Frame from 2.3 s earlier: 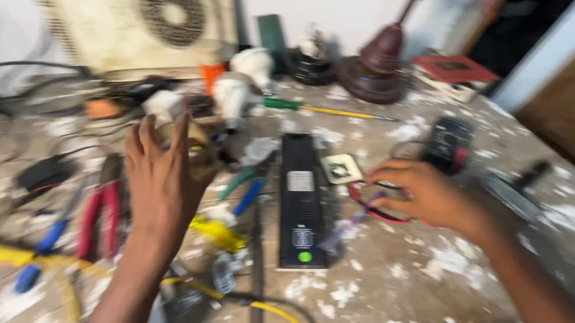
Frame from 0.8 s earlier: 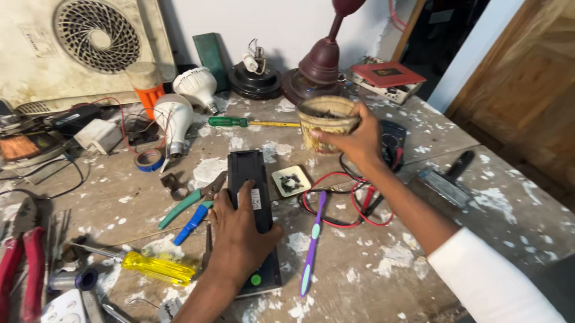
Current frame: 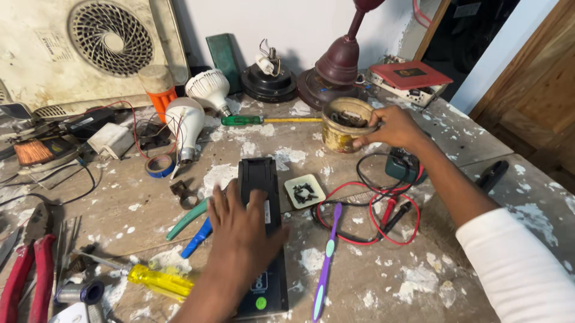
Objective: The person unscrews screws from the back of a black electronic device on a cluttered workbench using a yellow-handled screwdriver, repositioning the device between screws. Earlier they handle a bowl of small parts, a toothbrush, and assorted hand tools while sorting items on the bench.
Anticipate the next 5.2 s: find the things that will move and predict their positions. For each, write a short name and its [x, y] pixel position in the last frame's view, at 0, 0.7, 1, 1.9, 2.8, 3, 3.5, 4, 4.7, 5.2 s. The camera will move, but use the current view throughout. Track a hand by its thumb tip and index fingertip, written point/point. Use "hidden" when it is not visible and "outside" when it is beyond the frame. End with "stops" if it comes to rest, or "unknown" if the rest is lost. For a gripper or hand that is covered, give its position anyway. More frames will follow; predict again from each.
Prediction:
yellowish tub of small parts: [347, 125] [351, 130] [378, 117] [343, 132] stops
long green-handled screwdriver: [277, 120] [282, 124] [260, 113] [237, 115] [160, 258] [170, 258] [157, 272] [162, 273] [124, 250] outside
yellow-handled screwdriver: [157, 280] [157, 280] [157, 280] [157, 280] [157, 280] [157, 280] [169, 278] [157, 269] [110, 277] [113, 282]
left hand: [284, 231]/[261, 189] [271, 127]/[272, 125] [250, 118]/[259, 111] [183, 114]/[169, 84] [152, 257]/[153, 232] [153, 262]/[147, 248] [152, 246]/[147, 252] [127, 212]/[121, 210] [112, 273]/[101, 265] [129, 293]/[113, 282]
right hand: [357, 147]/[374, 133] [358, 147]/[377, 135] [385, 136]/[401, 125] [277, 128]/[276, 111] [186, 194]/[154, 217] [200, 207]/[162, 225] [185, 233]/[161, 224] [162, 242]/[158, 200] [126, 219]/[130, 202] outside

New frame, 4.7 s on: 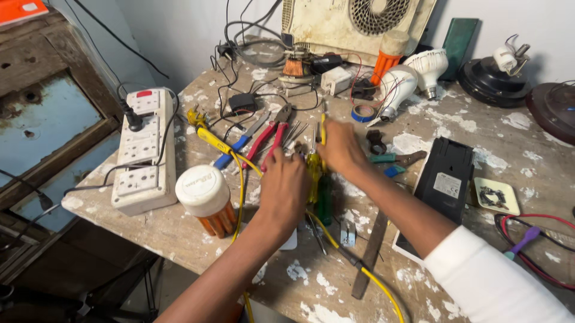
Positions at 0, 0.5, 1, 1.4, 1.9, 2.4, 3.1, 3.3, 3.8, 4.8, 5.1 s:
small purple solder spool: hidden [294, 163] [294, 163] [294, 163] [294, 163] [295, 152] [297, 135] [301, 131] [353, 135] [350, 140] [350, 142]
white remote control: [289, 235] [289, 235] [289, 235] [289, 235] [289, 235] [289, 235] [289, 235] [289, 235] [289, 235] [275, 184] [263, 69]
thin grey metal strip: hidden hidden hidden [328, 216] [309, 140] [306, 154] [302, 176] stops
left hand: [299, 173]/[295, 164] [302, 193]/[297, 179] [300, 195]/[297, 187] [304, 188]/[290, 177] [307, 200]/[297, 189] [292, 192]/[291, 151] [297, 136]/[293, 133] [295, 131]/[300, 134] [306, 212]/[286, 196] [298, 192]/[273, 157] [322, 209]/[304, 175]
right hand: [318, 144]/[326, 134] [321, 225]/[317, 221] [319, 233]/[324, 234] [342, 237]/[354, 226] [323, 162]/[329, 165] [306, 152]/[294, 146] [304, 140]/[284, 124] [305, 155]/[285, 122] [359, 156]/[344, 127] [289, 164]/[283, 149] [313, 49]/[314, 41]

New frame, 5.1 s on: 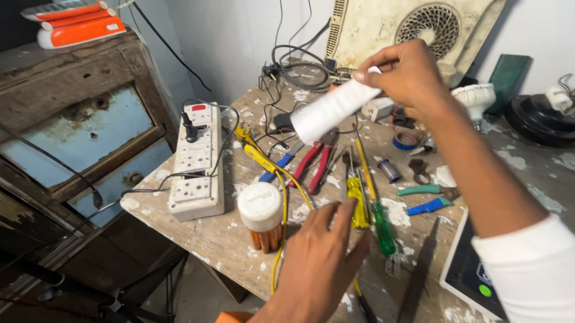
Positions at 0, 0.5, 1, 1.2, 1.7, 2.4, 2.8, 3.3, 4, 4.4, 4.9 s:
long green-handled screwdriver: [371, 191] [371, 191] [371, 191] [371, 191] [371, 191] [371, 191] [371, 191] [371, 191] [371, 191] [371, 191] [346, 202]
yellow-handled screwdriver: [357, 199] [357, 199] [357, 199] [357, 199] [357, 199] [357, 199] [357, 199] [357, 199] [357, 199] [357, 199] [332, 205]
small purple solder spool: [388, 170] [388, 170] [388, 170] [388, 170] [388, 170] [388, 170] [388, 170] [388, 170] [386, 172] [357, 150] [357, 156]
white remote control: [335, 108] [257, 114] [255, 124] stops
blue-handled knife: [286, 160] [286, 160] [286, 160] [286, 160] [278, 168] [340, 101] [323, 109] [307, 146] [320, 176] [318, 175] [313, 181]
thin grey metal strip: [344, 188] [344, 188] [344, 188] [344, 188] [344, 188] [344, 188] [344, 188] [344, 188] [344, 188] [344, 188] [322, 207]
left hand: [365, 239]/[348, 203] [283, 190]/[286, 167] [268, 162]/[271, 150] [268, 165]/[271, 153] [272, 160]/[279, 151] [316, 122]/[302, 86] [306, 108]/[301, 108] [302, 147]/[293, 149] [318, 176]/[301, 168] [312, 192]/[303, 179] [335, 187]/[321, 168]
right hand: [361, 80]/[362, 72] [276, 108]/[279, 106] [294, 120]/[287, 110] [290, 127]/[284, 117] [301, 157]/[287, 153] [352, 107]/[350, 114] [384, 121]/[386, 107] [453, 190]/[450, 173] [383, 189]/[384, 159] [361, 158]/[364, 149] [346, 180]/[348, 158]

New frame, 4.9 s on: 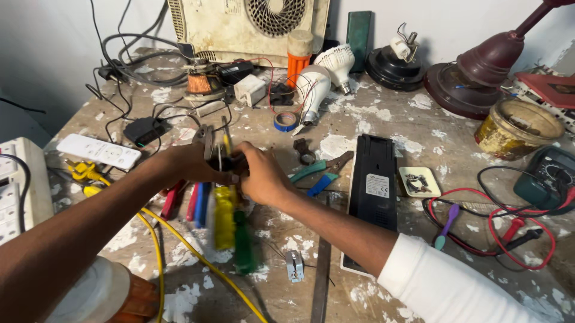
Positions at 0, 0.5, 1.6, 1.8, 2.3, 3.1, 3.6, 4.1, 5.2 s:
long green-handled screwdriver: [237, 206] [226, 196] [230, 201] stops
yellow-handled screwdriver: [224, 215] [210, 220] stops
teal and blue wire cutter: [323, 172] [315, 178] [252, 183] stops
rusty metal ring clamp: [304, 151] [304, 151] [288, 148] [276, 139] [374, 117] hidden hidden hidden hidden
blue tape roll: [286, 121] [286, 121] [286, 121] [286, 121] [286, 121] [286, 121] [286, 121] [285, 120] [265, 188]
thin grey metal strip: [210, 224] [191, 240] [190, 245] stops
left hand: [231, 187]/[214, 168] [233, 196]/[210, 174] [220, 189]/[213, 146] [245, 175]/[244, 134] [297, 194]/[306, 153] [243, 188]/[248, 173] [262, 141]/[272, 126] [275, 127]/[277, 118] [223, 191]/[230, 174]
right hand: [240, 176]/[234, 152] [332, 187]/[306, 162] [302, 156]/[298, 147] [292, 153]/[289, 145] [376, 139]/[360, 125] [370, 87]/[376, 88] [313, 122]/[309, 113] [293, 131]/[288, 121] [267, 205]/[270, 170]

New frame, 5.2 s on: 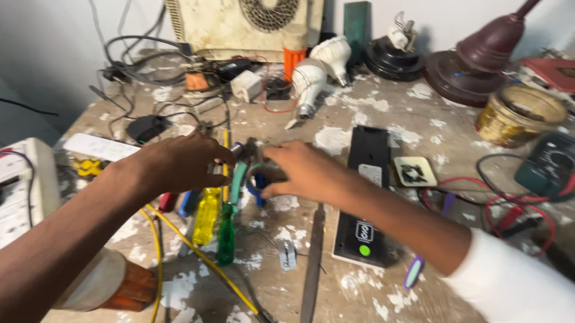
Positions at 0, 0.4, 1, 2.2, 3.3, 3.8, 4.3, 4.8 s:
long black electronic device: [366, 196] [366, 196] [366, 196] [366, 196] [366, 196] [368, 198] [345, 203] [334, 203]
flat metal file: [314, 265] [314, 242] [358, 141] [246, 182] stops
purple toothbrush: [429, 242] [429, 242] [429, 242] [429, 242] [429, 242] [429, 242] [429, 242] [442, 231]
short thin black wire: [279, 247] [279, 247] [279, 247] [279, 247] hidden [526, 254] [485, 257] [485, 257]
left hand: [221, 184]/[229, 168] [274, 256]/[286, 232] [265, 239]/[280, 242] [228, 184]/[219, 181] [289, 254]/[287, 245] [382, 228]/[370, 177] [366, 230]/[348, 168] [359, 225]/[339, 159]
right hand: [264, 197]/[267, 163] [320, 300]/[314, 300] [376, 116]/[381, 105] [257, 150]/[251, 143] [344, 253]/[343, 242] [516, 254]/[516, 234] [501, 250]/[499, 236] [466, 206]/[448, 197]

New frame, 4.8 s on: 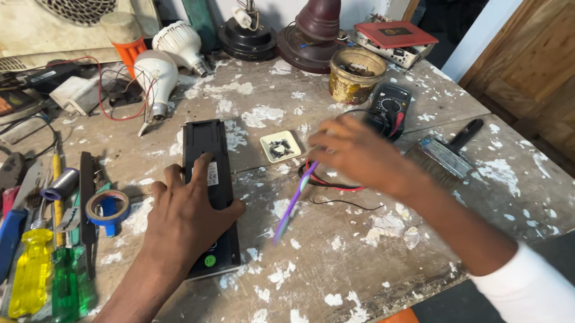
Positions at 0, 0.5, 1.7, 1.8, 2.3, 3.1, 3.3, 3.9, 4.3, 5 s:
purple toothbrush: [298, 193] [301, 146] [67, 223] [64, 222] [63, 240] stops
small cream tray of screws: [280, 146] [280, 146] [280, 146] [280, 146] [284, 147] [392, 225] [390, 223] [398, 226] [403, 227] [403, 226]
left hand: [241, 210]/[205, 150] [240, 204]/[200, 151] [101, 226]/[67, 256] [99, 224]/[59, 247] [225, 178]/[202, 159] [231, 187]/[208, 145] [230, 189]/[203, 148] [228, 188]/[203, 149] [228, 188]/[203, 149] [242, 181]/[211, 147]
right hand: [329, 162]/[314, 158] [351, 131]/[345, 129] [307, 153]/[284, 116] [309, 159]/[288, 125] [302, 166]/[286, 134] [414, 250]/[404, 206] [411, 252]/[395, 187] [408, 245]/[394, 201] [404, 231]/[395, 213] [391, 161]/[388, 147]

